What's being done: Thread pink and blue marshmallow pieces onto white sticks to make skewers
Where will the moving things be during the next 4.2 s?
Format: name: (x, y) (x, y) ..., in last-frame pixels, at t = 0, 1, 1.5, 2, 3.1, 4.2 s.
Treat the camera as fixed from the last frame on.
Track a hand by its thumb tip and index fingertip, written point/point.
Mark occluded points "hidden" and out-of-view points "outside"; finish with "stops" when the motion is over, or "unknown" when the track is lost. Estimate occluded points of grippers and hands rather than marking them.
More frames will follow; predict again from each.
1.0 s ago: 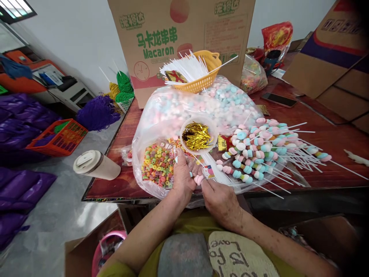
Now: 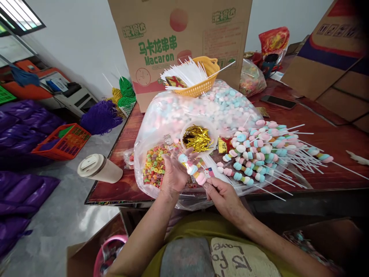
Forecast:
pink and blue marshmallow skewer: (195, 172) (199, 171) (207, 177) (203, 183) (210, 179) (212, 185)
left hand: (163, 150)/(183, 147) (193, 172)/(184, 149) (200, 180)/(196, 173) (192, 194)/(203, 171) (202, 196)/(195, 177) (198, 200)/(209, 168)
right hand: (204, 184)/(209, 197) (214, 181)/(212, 187) (228, 180)/(219, 181) (220, 188)/(214, 187) (232, 180)/(228, 185) (236, 184)/(229, 185)

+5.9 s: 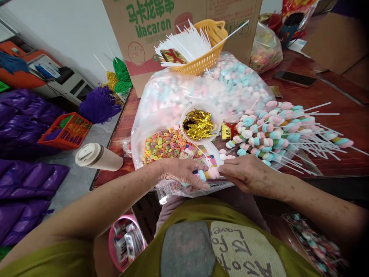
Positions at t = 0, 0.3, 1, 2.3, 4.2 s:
left hand: (212, 192)/(205, 186) (215, 194)/(205, 190) (188, 193)/(195, 184) (213, 203)/(213, 186) (198, 200)/(197, 184)
right hand: (226, 173)/(227, 179) (225, 175)/(223, 180) (233, 168)/(230, 173) (228, 175)/(222, 179) (230, 176)/(224, 176)

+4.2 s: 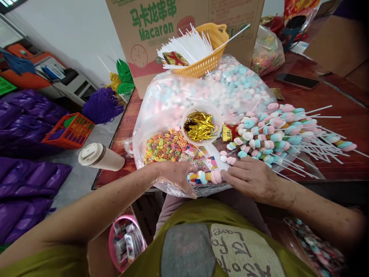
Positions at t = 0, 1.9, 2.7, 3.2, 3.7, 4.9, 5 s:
pink and blue marshmallow skewer: (208, 177) (214, 175) (215, 174) (214, 175) (216, 170) (212, 170) (212, 170)
clear printed candy wrapper: (195, 175) (199, 174) (202, 173) (196, 176) (200, 168) hidden hidden
left hand: (197, 201)/(197, 185) (203, 192)/(203, 183) (215, 187)/(213, 174) (200, 196)/(201, 185) (203, 173)/(203, 163) (215, 183)/(217, 179) (215, 183)/(218, 177)
right hand: (229, 178)/(223, 178) (242, 179)/(232, 180) (237, 175)/(233, 179) (240, 177)/(232, 178) (240, 174)/(233, 178) (234, 172)/(229, 175) (234, 172)/(229, 175)

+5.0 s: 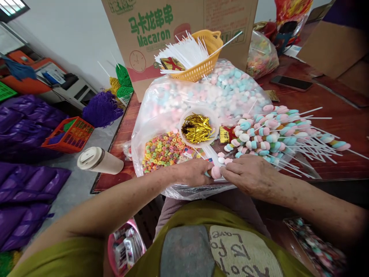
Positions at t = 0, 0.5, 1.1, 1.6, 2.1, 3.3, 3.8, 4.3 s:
pink and blue marshmallow skewer: (210, 172) (211, 174) (207, 172) (200, 179) (205, 169) (212, 165) (209, 170) (207, 172)
clear printed candy wrapper: hidden (194, 175) (194, 174) (187, 184) (198, 171) (205, 166) (205, 170) (201, 173)
left hand: (213, 186)/(216, 180) (197, 197)/(199, 185) (206, 197)/(207, 177) (209, 202)/(215, 186) (191, 181)/(200, 172) (208, 167)/(210, 167) (208, 165)/(206, 169) (199, 191)/(203, 174)
right hand: (231, 174)/(226, 177) (238, 174)/(230, 176) (229, 170)/(226, 174) (218, 176)/(225, 183) (224, 170)/(228, 178) (230, 167)/(228, 173) (230, 172)/(229, 178) (230, 171)/(225, 175)

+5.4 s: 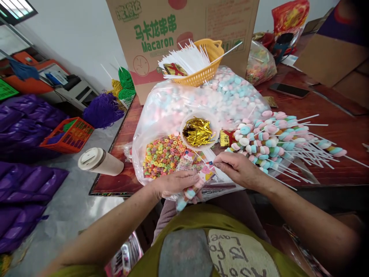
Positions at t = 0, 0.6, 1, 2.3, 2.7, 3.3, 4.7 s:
pink and blue marshmallow skewer: (193, 189) (193, 188) (182, 195) (185, 177) (190, 185) (188, 185) (190, 152)
clear printed candy wrapper: (193, 189) (192, 190) (181, 195) (185, 178) (190, 186) (187, 187) (190, 150)
gold twist tie: hidden hidden hidden (195, 158) (192, 163) (191, 170) hidden
left hand: (202, 177)/(201, 187) (203, 174)/(204, 188) (201, 182)/(193, 191) (190, 162)/(190, 164) (198, 167)/(194, 174) (196, 176)/(195, 180) (193, 172)/(199, 167)
right hand: (215, 164)/(217, 170) (196, 170)/(199, 177) (201, 180)/(191, 176) (196, 171)/(200, 176) (201, 171)/(189, 165) (196, 177)/(195, 184) (191, 168)/(200, 182)

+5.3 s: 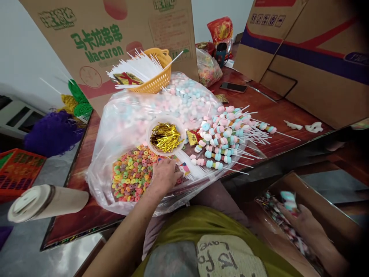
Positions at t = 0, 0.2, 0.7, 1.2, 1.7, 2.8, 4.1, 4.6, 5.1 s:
pink and blue marshmallow skewer: (210, 164) (210, 164) (210, 164) (210, 164) (210, 164) hidden (208, 178) (206, 169) (202, 182)
clear printed candy wrapper: hidden (179, 174) (181, 175) (186, 182) (175, 175) (174, 180) (177, 182) (175, 180) (181, 188)
left hand: (182, 171)/(178, 166) (182, 175)/(178, 171) (183, 179)/(183, 182) (183, 185)/(181, 191) (166, 181)/(171, 181) (169, 182)/(170, 183) (172, 185)/(174, 186) (171, 183)/(173, 186) (174, 185)/(176, 188)
right hand: (278, 200)/(294, 212) (271, 185)/(265, 187) (189, 179)/(187, 166) (196, 173)/(205, 184) (219, 166)/(222, 169) unknown

